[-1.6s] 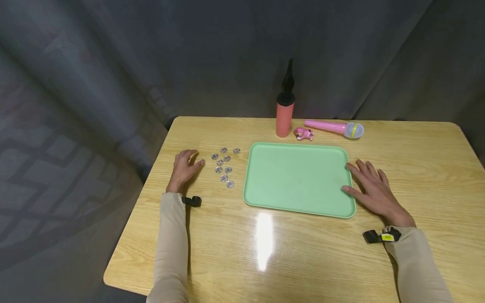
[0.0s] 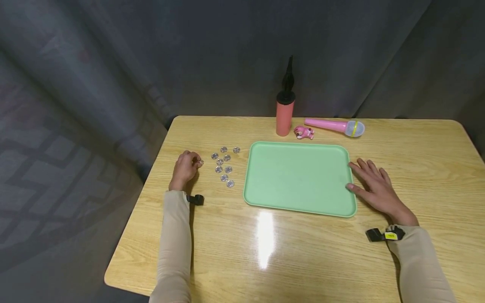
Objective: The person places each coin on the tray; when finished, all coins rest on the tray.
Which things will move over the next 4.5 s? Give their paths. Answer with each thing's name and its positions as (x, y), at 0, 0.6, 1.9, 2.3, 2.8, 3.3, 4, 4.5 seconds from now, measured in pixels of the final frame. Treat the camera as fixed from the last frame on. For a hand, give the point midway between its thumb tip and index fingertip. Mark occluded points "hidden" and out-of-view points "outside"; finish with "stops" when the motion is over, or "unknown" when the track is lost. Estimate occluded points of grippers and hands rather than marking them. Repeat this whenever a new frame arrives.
silver coin: (200, 162) (199, 163) (220, 157) (238, 154) (256, 155) (269, 154) (287, 156) (304, 159)
left hand: (201, 163) (200, 162) (219, 154) (239, 152) (258, 152) (271, 152) (291, 153) (308, 155)

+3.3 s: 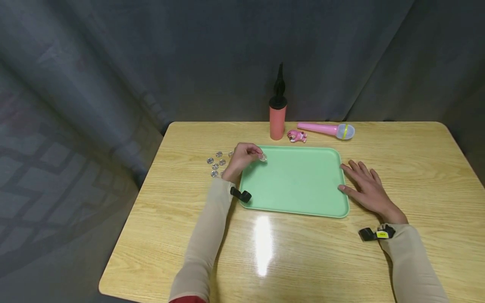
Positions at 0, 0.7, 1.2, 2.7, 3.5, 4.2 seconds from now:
silver coin: (263, 157) (281, 159) (297, 161) (324, 161) stops
left hand: (265, 155) (284, 156) (301, 158) (330, 158) (330, 155) (302, 146)

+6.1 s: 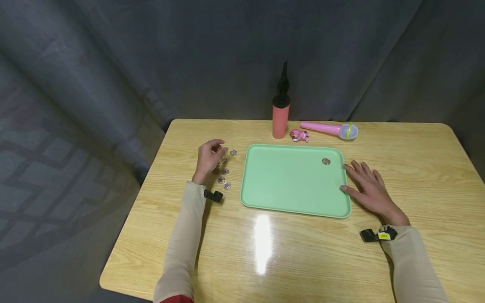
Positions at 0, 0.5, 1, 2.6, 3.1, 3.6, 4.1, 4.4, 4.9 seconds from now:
silver coin: (212, 158) (212, 158) (212, 158) (210, 158) (210, 157) (211, 154) (218, 150) (225, 151) (238, 151)
left hand: (227, 145) (214, 146) (212, 153) (210, 157) (208, 155) (210, 152) (217, 148) (225, 149) (239, 148)

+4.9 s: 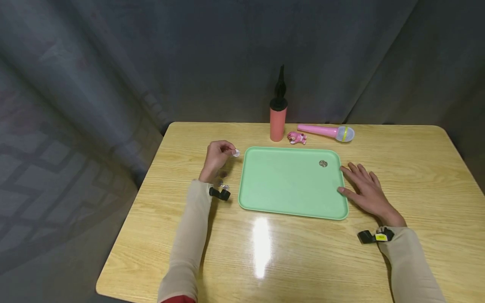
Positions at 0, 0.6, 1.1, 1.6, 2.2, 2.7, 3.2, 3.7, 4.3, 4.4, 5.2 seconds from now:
silver coin: (236, 153) (254, 153) (267, 152) (280, 154) (290, 159) (299, 160) (304, 160) stops
left hand: (237, 150) (255, 150) (269, 149) (283, 150) (293, 155) (302, 157) (308, 158) (312, 159) (312, 158) (312, 157) (301, 150)

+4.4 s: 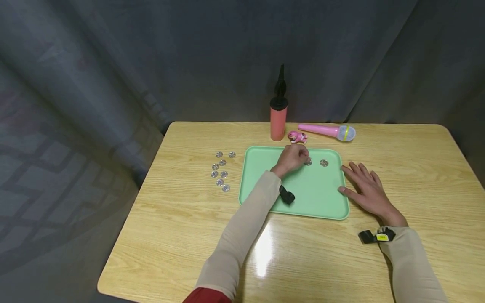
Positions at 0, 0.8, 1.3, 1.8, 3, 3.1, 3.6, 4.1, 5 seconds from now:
left hand: (313, 156) (302, 150) (288, 148) (268, 147) (219, 148) (219, 149) (222, 153) (222, 154) (217, 153)

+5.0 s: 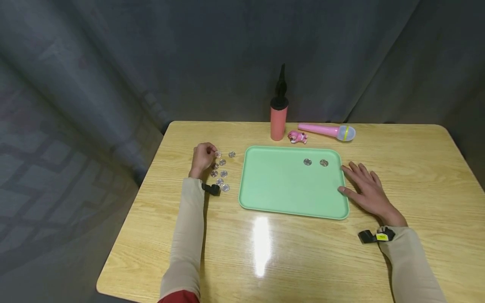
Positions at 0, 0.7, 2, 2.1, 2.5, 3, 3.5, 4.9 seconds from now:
silver coin: (217, 154) (222, 149) (248, 148) (251, 147) (262, 149) (275, 152) (287, 157) (296, 160)
left hand: (217, 152) (222, 147) (248, 146) (251, 146) (263, 147) (277, 149) (289, 155) (300, 159)

